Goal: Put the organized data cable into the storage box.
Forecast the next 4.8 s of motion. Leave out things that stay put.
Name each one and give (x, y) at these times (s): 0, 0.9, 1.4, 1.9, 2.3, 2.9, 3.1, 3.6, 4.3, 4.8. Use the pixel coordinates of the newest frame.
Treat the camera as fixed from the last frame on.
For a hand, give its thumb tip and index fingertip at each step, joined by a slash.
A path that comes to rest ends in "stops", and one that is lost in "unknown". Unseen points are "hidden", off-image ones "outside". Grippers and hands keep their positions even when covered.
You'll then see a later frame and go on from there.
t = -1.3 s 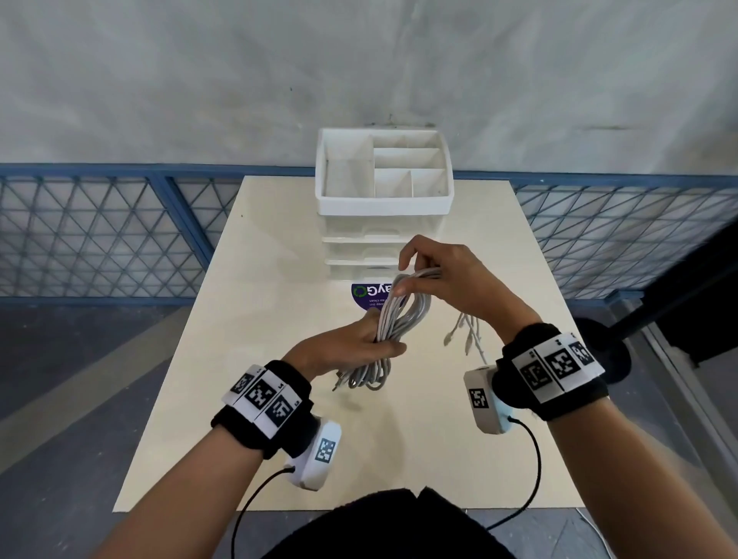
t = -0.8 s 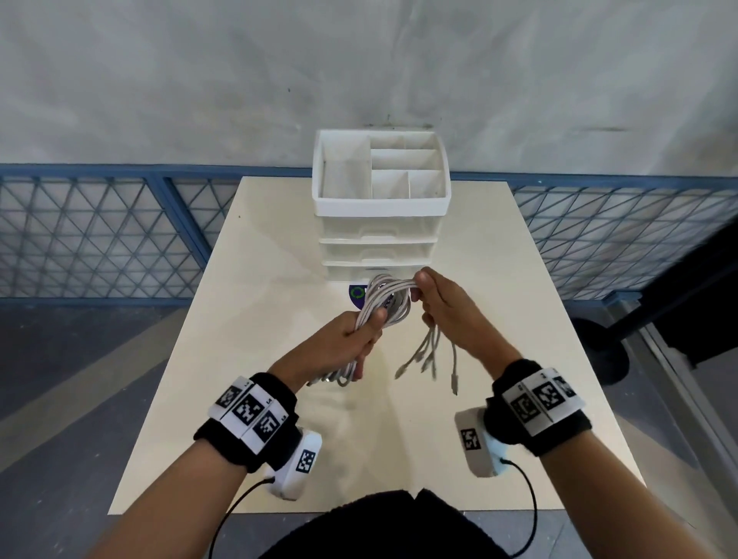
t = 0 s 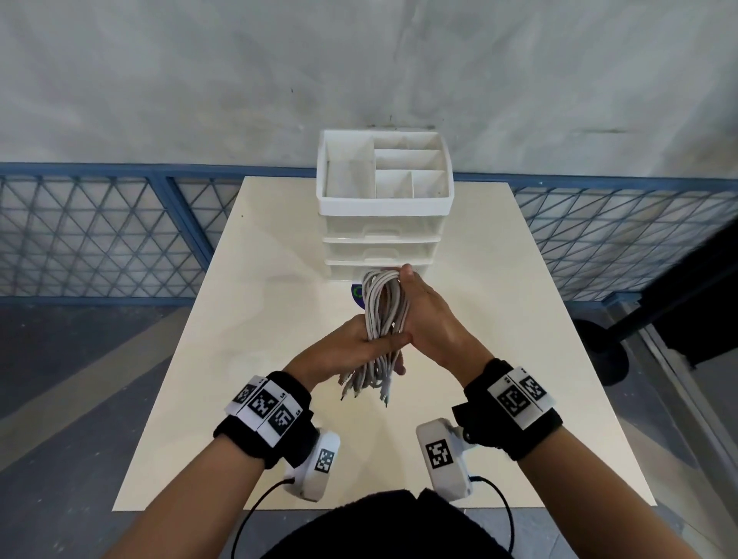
bundle of white data cables: (381, 328) (403, 338) (387, 331) (382, 329) (424, 317) (466, 268) (455, 253) (375, 261) (373, 274) (372, 260)
translucent plastic drawer: (381, 252) (381, 252) (381, 252) (381, 252) (381, 252) (384, 251) (380, 256) (375, 267) (374, 271) (375, 259)
left hand: (409, 334)/(403, 353) (412, 370)/(410, 361) (390, 360)/(382, 358) (382, 358)/(376, 359) (434, 360)/(426, 356) (364, 241)/(383, 253) (363, 252)/(382, 263) (362, 284)/(384, 293) (361, 286)/(382, 288) (364, 271)/(385, 272)
right hand: (404, 265)/(375, 275) (403, 287)/(411, 285) (403, 253)/(412, 276) (411, 266)/(389, 280) (415, 281)/(418, 305) (448, 247)/(458, 265) (432, 237)/(447, 253) (347, 274)/(365, 260) (364, 264)/(367, 268) (374, 256)/(379, 259)

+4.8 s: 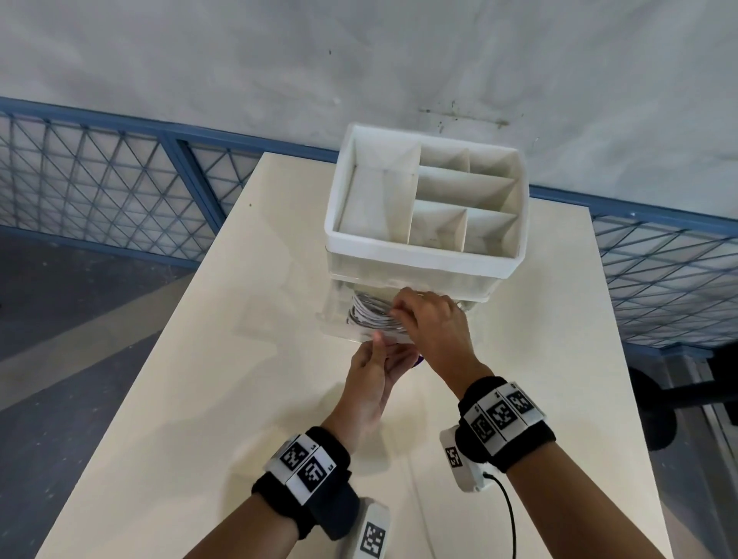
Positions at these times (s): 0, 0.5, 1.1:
bundle of white data cables: (390, 313) (390, 299) hidden
translucent plastic drawer: (392, 319) (400, 304) (400, 300)
left hand: (376, 329)/(403, 337) (380, 309)/(407, 318) (383, 287)/(406, 297)
right hand: (393, 310)/(399, 312) (404, 311)/(401, 307) (458, 295)/(474, 304)

